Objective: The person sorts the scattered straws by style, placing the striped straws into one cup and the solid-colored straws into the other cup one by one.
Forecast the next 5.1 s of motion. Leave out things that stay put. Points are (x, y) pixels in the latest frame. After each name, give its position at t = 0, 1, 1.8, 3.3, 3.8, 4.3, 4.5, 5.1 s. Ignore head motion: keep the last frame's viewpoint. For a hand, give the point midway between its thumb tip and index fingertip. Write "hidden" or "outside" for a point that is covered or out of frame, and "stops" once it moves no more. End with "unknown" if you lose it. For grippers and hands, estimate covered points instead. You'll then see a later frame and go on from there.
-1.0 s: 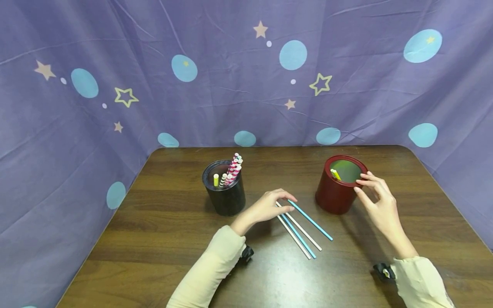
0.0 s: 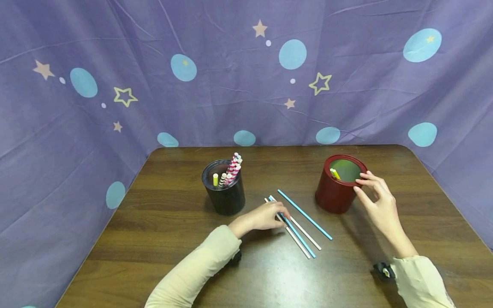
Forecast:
pale pink solid straw: (287, 228) (286, 229) (286, 229) (303, 214) (307, 199) (306, 178) (302, 173) (298, 157)
left hand: (282, 223) (279, 227) (278, 228) (288, 209) (294, 199) (296, 184) (296, 177) (297, 161)

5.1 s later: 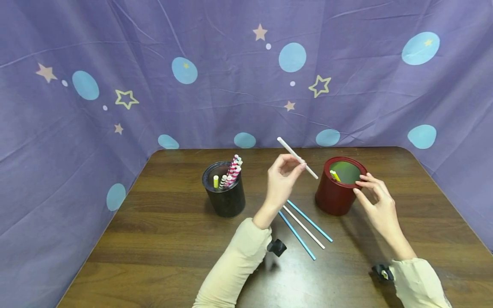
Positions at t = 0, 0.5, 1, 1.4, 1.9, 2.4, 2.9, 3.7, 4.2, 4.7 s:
pale pink solid straw: (298, 158) (304, 154) (315, 158) (323, 162) (331, 171) stops
left hand: (297, 163) (303, 157) (314, 160) (319, 166) (316, 175) (312, 186) (306, 195) (297, 206) (291, 214) (289, 220)

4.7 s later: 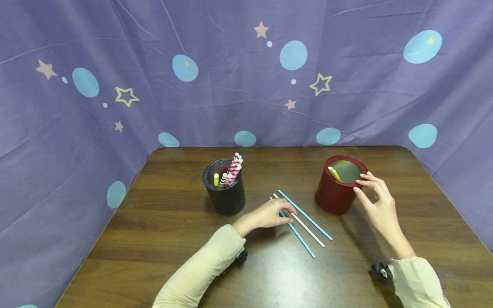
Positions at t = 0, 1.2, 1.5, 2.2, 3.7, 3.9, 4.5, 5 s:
light blue solid straw: (293, 228) (293, 228) (293, 227) (292, 228) (303, 220) (305, 218) (305, 205) (305, 186)
left hand: (289, 218) (287, 225) (286, 226) (285, 229) (291, 218) (292, 215) (297, 206) (298, 189)

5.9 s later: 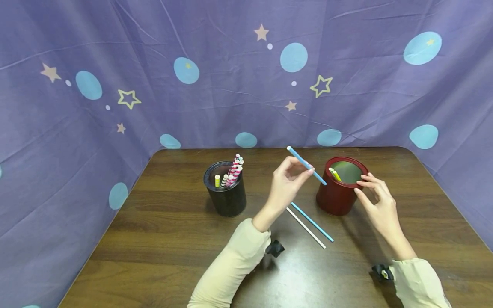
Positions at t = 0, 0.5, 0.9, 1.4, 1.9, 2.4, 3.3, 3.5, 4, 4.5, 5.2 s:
light blue solid straw: (307, 165) (312, 160) (316, 158) (322, 161) (324, 164) (332, 170) stops
left hand: (304, 168) (309, 162) (312, 159) (318, 162) (322, 165) (317, 172) (310, 189) (310, 194) (303, 202) (297, 211) (293, 217)

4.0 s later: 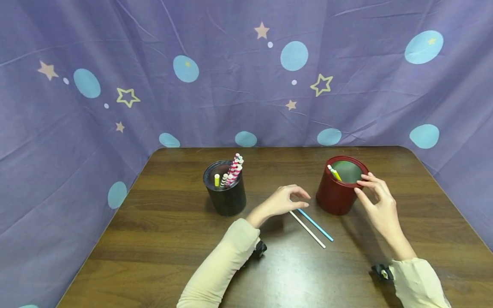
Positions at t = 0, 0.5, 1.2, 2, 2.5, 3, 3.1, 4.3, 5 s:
pale pink solid straw: (300, 221) (300, 221) (300, 221) (296, 222) (296, 222) (296, 223) (297, 223) (307, 213) (311, 205)
left hand: (303, 202) (297, 210) (293, 217) (290, 221) (289, 223) (288, 223) (289, 223) (293, 211) (298, 206)

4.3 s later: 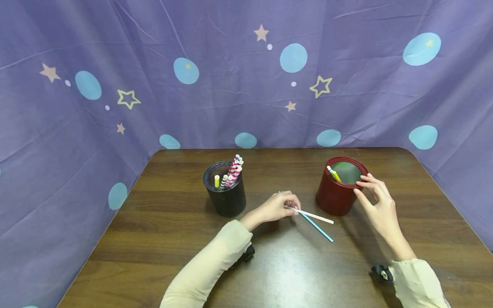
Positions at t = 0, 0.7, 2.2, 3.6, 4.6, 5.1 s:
pale pink solid straw: (307, 214) (311, 206) (306, 169) (320, 160) (323, 170) (331, 168)
left hand: (293, 212) (298, 206) (303, 173) (317, 162) (322, 170) (324, 171)

